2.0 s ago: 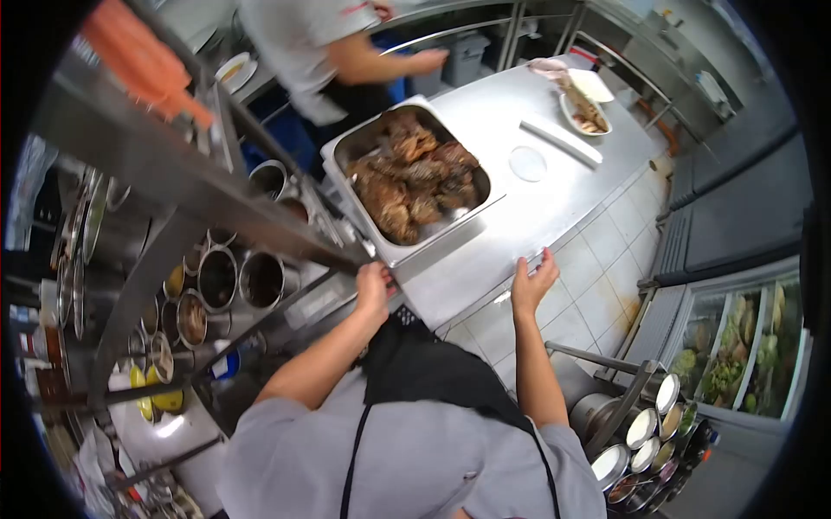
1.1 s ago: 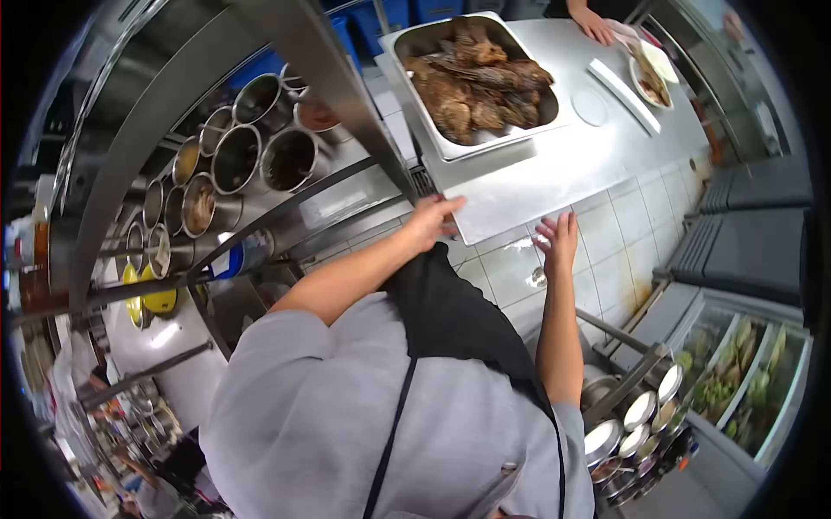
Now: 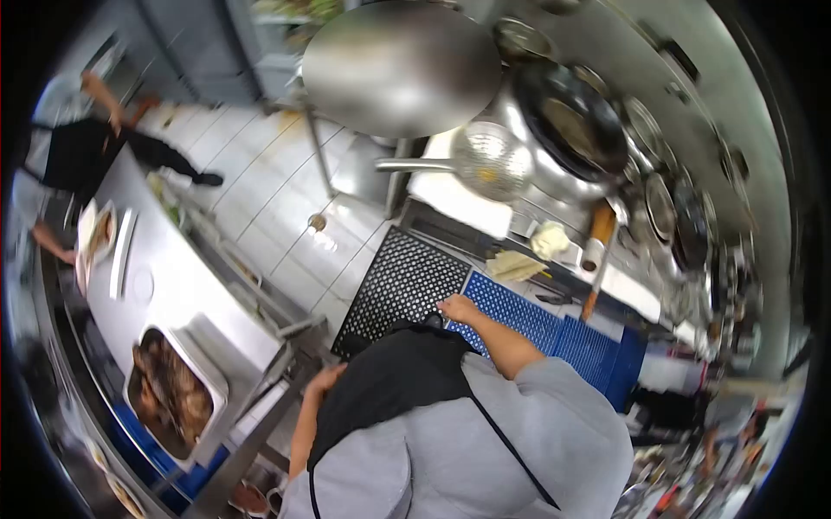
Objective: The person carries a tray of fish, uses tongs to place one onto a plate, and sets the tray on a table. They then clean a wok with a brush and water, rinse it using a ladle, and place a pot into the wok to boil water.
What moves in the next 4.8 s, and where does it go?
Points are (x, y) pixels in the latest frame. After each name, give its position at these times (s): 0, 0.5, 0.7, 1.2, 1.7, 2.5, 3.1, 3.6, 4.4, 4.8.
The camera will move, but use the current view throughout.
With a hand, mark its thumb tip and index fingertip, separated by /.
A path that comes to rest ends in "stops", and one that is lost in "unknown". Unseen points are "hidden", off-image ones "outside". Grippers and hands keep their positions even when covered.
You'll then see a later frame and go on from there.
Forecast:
pale yellow cloth: (549, 240) (549, 240) (549, 240) (549, 240) (549, 237) (560, 220) (491, 187) (498, 199) (420, 195) (425, 235)
long steel ladle with wooden grip: (606, 253) (606, 253) (606, 253) (606, 253) (606, 253) (644, 228) (680, 131) (673, 152) (659, 172) (658, 188)
large perforated steel skimmer: (491, 162) (491, 162) (491, 162) (491, 162) (491, 162) (491, 162) (491, 162) (491, 162) (467, 176) (467, 164)
left hand: (348, 372)/(348, 367) (369, 317)/(374, 316) (417, 293)/(424, 289) (550, 275)/(552, 272) (566, 255)/(570, 227) (576, 206)/(572, 212) (515, 166)/(510, 171) (527, 179)/(510, 184) (448, 185)/(427, 168) (457, 227)/(436, 218)
right hand: (438, 307)/(444, 312) (531, 348)/(526, 355) (599, 335)/(591, 335) (659, 283)/(656, 278) (630, 305)/(626, 304) (611, 272)/(613, 270) (675, 136)/(675, 138) (669, 162)/(669, 162) (680, 198)/(664, 183) (661, 205)/(658, 197)

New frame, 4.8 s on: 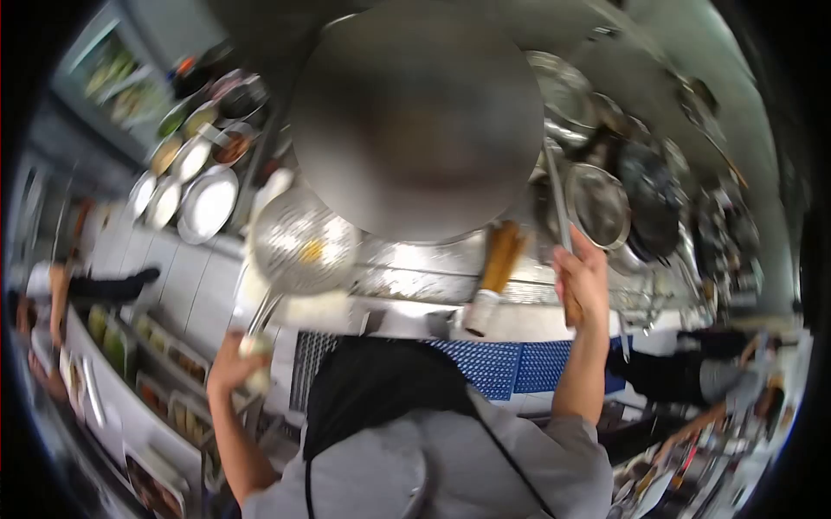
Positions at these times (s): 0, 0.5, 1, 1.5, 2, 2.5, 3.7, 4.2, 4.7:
pale yellow cloth: (256, 361) (300, 402) (396, 186) (412, 195) (304, 218) (357, 213) (368, 268) (382, 271) (362, 255)
long steel ladle with wooden grip: (560, 208) (579, 120) (596, 151) (517, 231) (531, 297) (526, 321) stops
large perforated steel skimmer: (305, 243) (295, 243) (417, 85) (465, 154) (361, 73) (381, 94) (409, 98) (420, 100) (404, 67)
bamboo wok brush: (495, 278) (495, 278) (495, 278) (495, 278) (495, 278) (495, 277) (474, 72) (489, 76) (418, 141)
left hand: (266, 359)/(256, 346) (295, 401)/(285, 377) (401, 174)/(399, 171) (420, 172)/(431, 186) (315, 219)/(313, 196) (368, 212)/(358, 201) (385, 275)/(377, 245) (398, 283)/(390, 257) (369, 266)/(353, 235)
right hand: (560, 246)/(560, 226) (580, 127)/(579, 131) (617, 165)/(596, 157) (504, 292)/(510, 261) (497, 362)/(521, 340) (478, 311)/(505, 292) (481, 136)/(493, 105) (501, 141)/(512, 116) (482, 200)/(490, 167)

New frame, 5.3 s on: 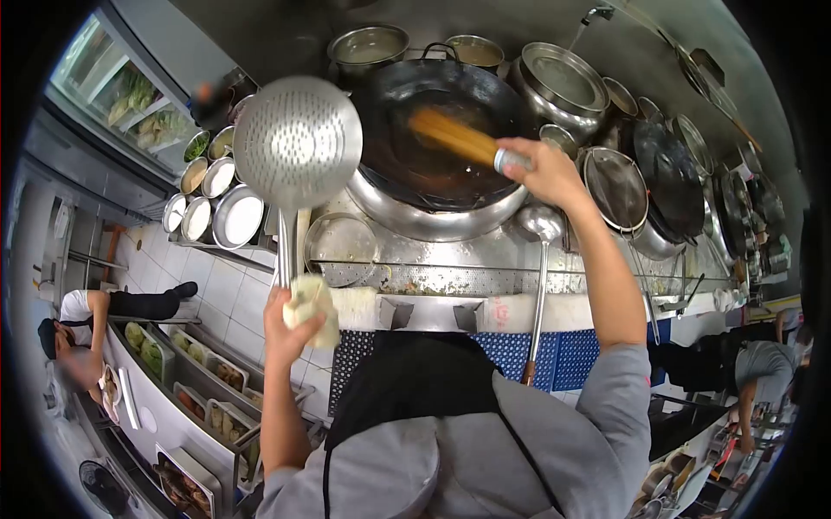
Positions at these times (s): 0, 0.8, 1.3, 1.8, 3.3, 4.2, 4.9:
pale yellow cloth: (313, 309) (288, 352) (269, 323) (375, 269) (469, 237) (438, 214) (417, 209)
large perforated steel skimmer: (297, 143) (327, 240) stops
bamboo wok brush: (467, 140) (409, 94) (414, 112) (473, 143) (448, 82) (465, 181) (475, 127)
left hand: (322, 317)/(306, 304) (289, 353)/(286, 340) (269, 329)/(262, 308) (384, 292)/(379, 265) (468, 250)/(466, 224) (418, 186)/(437, 199) (413, 186)/(418, 187)
right hand: (506, 170)/(503, 145) (407, 120)/(418, 104) (430, 135)/(431, 121) (490, 168)/(490, 158) (452, 118)/(454, 108) (504, 199)/(494, 180) (503, 164)/(504, 137)

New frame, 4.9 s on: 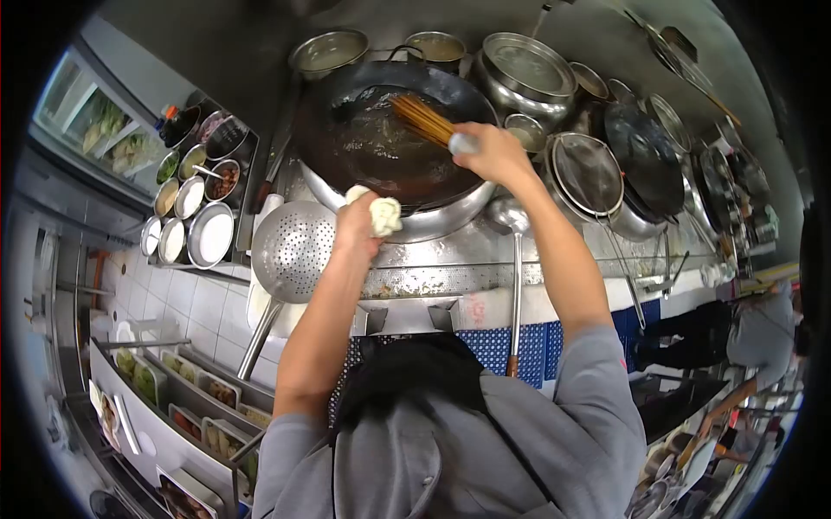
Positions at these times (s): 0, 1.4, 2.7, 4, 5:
pale yellow cloth: (379, 213) (335, 163) (349, 224) (408, 214) (468, 248)
long steel ladle with wooden grip: (517, 276) (517, 276) (521, 279) (550, 89) (451, 172)
bamboo wok brush: (432, 125) (589, 295) (488, 275) stops
large black wok: (393, 134) (414, 103) (400, 137) (401, 126) (403, 131)
left hand: (373, 190)/(378, 191) (341, 154)/(336, 144) (345, 207)/(345, 205) (419, 230)/(404, 200) (475, 239)/(470, 228)
right hand: (461, 159)/(461, 131) (573, 332)/(592, 310) (513, 352)/(526, 342) (575, 97)/(553, 97) (473, 289)/(490, 250)

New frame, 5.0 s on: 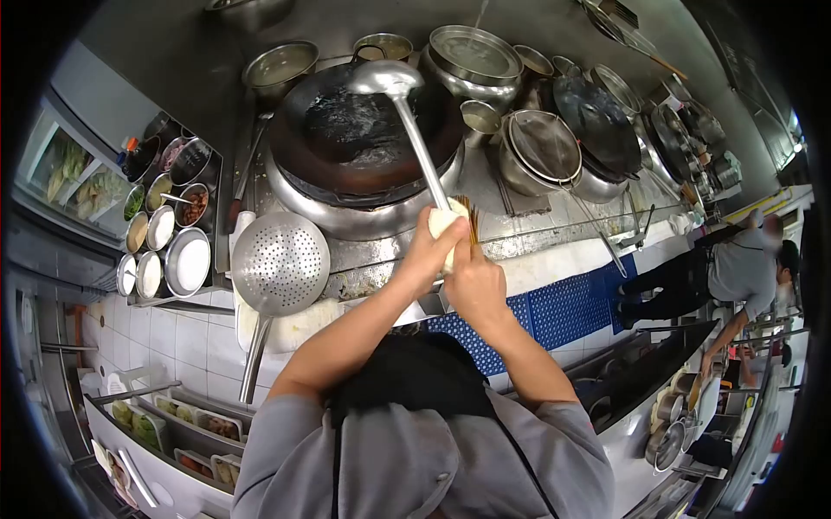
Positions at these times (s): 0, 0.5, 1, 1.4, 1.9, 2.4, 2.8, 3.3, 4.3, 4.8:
pale yellow cloth: (448, 226) (451, 171) (424, 261) (398, 265) (396, 261) (381, 229) (385, 228) (343, 237) (328, 215) (327, 158)
long steel ladle with wooden grip: (422, 156) (455, 215) (502, 235) (504, 253) stops
bamboo wok brush: (471, 227) (471, 227) (471, 227) (471, 227) (493, 230) (419, 149) (346, 91) (346, 98) (435, 165) (415, 173)
large black wok: (366, 128) (366, 128) (366, 128) (366, 128) (366, 128) (366, 128) (366, 128) (366, 128) (356, 134) (378, 102)
left hand: (454, 215)/(447, 208) (463, 163)/(464, 162) (418, 250)/(450, 245) (373, 231)/(420, 248) (402, 264)/(415, 240) (389, 248)/(375, 218) (386, 242)/(374, 213) (325, 217)/(341, 222) (327, 193)/(329, 196) (337, 142)/(330, 138)
right hand: (460, 264)/(470, 223) (475, 320)/(489, 280) (501, 319)/(516, 295) (505, 316)/(518, 299) (500, 294)/(515, 256) (469, 214)/(472, 175) (358, 115)/(363, 102) (364, 122)/(365, 111) (472, 174)/(456, 151) (416, 230)/(425, 195)

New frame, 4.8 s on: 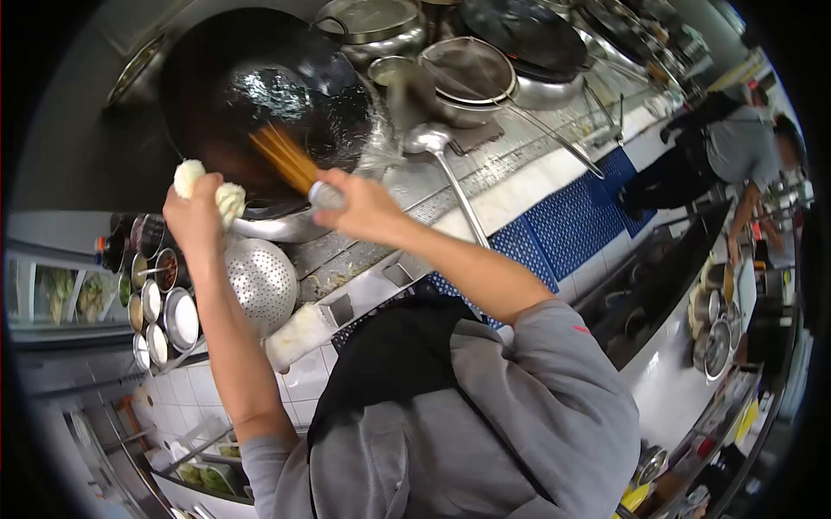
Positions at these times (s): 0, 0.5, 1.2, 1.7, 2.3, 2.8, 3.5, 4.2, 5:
pale yellow cloth: (214, 193) (297, 308) (291, 219) (295, 203) (272, 322) (282, 342) (278, 304) (366, 280) (350, 281)
long steel ladle with wooden grip: (460, 197) (460, 197) (460, 197) (460, 197) (460, 197) (460, 197) (460, 197) (457, 192) (401, 26)
bamboo wok brush: (295, 166) (302, 221) (427, 214) (288, 138) (254, 180) (248, 182) (328, 48) (414, 203) (414, 203)
large black wok: (266, 110) (253, 157) (289, 135) stops
left hand: (214, 176)/(210, 176) (303, 296)/(274, 293) (281, 206)/(283, 206) (287, 194)/(286, 196) (265, 313)/(270, 301) (270, 339)/(276, 326) (277, 314)/(271, 288) (370, 292)/(356, 268) (289, 307)/(271, 297)
right hand: (323, 217)/(327, 177) (340, 285)/(334, 236) (450, 281)/(457, 243) (353, 162)/(336, 128) (288, 166)/(277, 149) (283, 172)/(271, 154) (350, 78)/(361, 56) (471, 236)/(477, 218) (406, 60)/(406, 58)

